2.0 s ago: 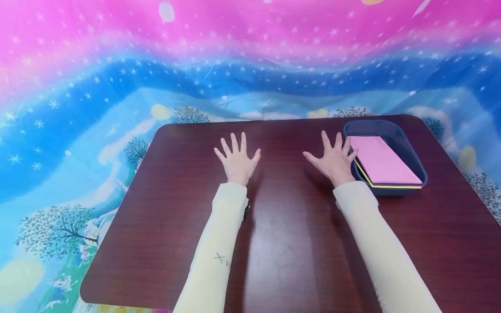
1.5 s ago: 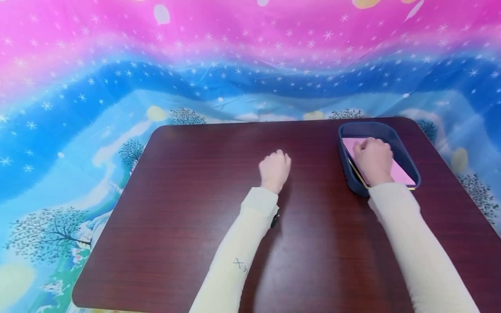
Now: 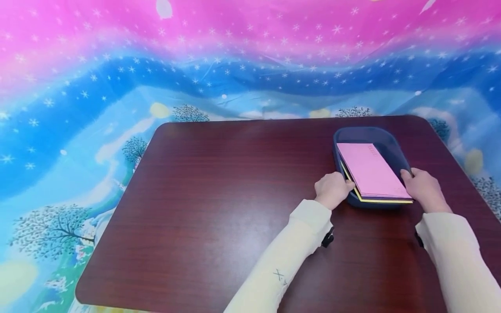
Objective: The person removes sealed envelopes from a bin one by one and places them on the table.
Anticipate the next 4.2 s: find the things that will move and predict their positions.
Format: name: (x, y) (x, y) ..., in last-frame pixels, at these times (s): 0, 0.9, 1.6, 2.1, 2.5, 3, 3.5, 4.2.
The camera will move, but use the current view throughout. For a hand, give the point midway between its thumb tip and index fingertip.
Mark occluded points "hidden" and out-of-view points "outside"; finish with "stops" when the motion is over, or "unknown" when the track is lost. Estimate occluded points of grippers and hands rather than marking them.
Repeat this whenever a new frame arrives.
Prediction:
dark blue plastic bin: (373, 167) (320, 175) (290, 174) (286, 173) (286, 174) (285, 174) stops
pink envelope: (371, 170) (319, 178) (289, 176) (285, 176) (285, 176) (285, 176) (311, 136) (324, 148)
left hand: (350, 189) (295, 183) (264, 175) (260, 170) (260, 170) (259, 170) stops
right hand: (411, 177) (355, 185) (322, 181) (318, 179) (317, 175) (308, 196) (332, 166) (339, 166)

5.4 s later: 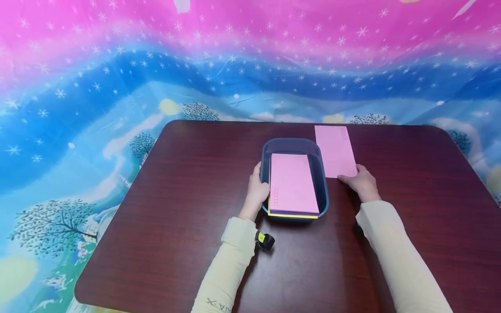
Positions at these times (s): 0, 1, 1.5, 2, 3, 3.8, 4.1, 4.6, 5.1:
pink envelope: (335, 151) (348, 151) stops
pink envelope: (292, 182) (292, 182) (299, 181) (358, 135) (383, 156) stops
right hand: (355, 171) (315, 213) (329, 198) (388, 162) (404, 178) (398, 179) (403, 173) (343, 173) (317, 202)

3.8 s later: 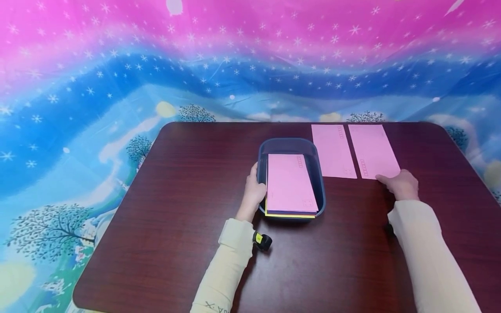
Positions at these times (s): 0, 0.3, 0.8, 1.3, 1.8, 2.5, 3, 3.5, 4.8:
pink envelope: (290, 182) (290, 182) (290, 182) (290, 182) (293, 178) (357, 182) (355, 220) (351, 220) (349, 222)
right hand: (395, 176) (399, 171) (338, 171) (313, 201) (322, 196) (384, 212) (383, 247) (375, 250) (375, 252)

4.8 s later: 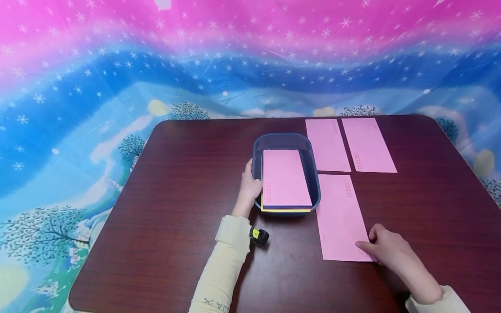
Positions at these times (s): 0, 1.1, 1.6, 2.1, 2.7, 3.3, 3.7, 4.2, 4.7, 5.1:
pink envelope: (285, 177) (285, 177) (285, 177) (285, 177) (285, 177) (287, 177) (291, 174) (317, 175) (384, 194) (397, 215)
right hand: (369, 244) (370, 245) (369, 245) (352, 217) (309, 192) (312, 194) (317, 193) (351, 200) (422, 226) (439, 247)

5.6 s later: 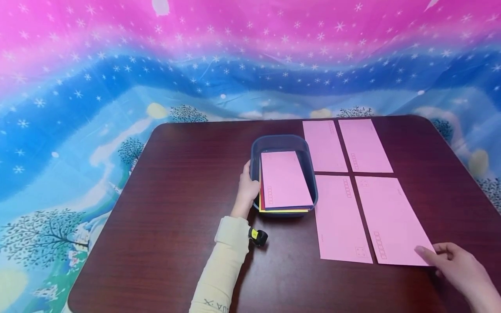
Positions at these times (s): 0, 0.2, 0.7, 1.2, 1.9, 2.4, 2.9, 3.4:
right hand: (430, 250) (428, 254) (429, 260) (428, 262) (425, 246) (339, 207) (308, 197) (310, 203)

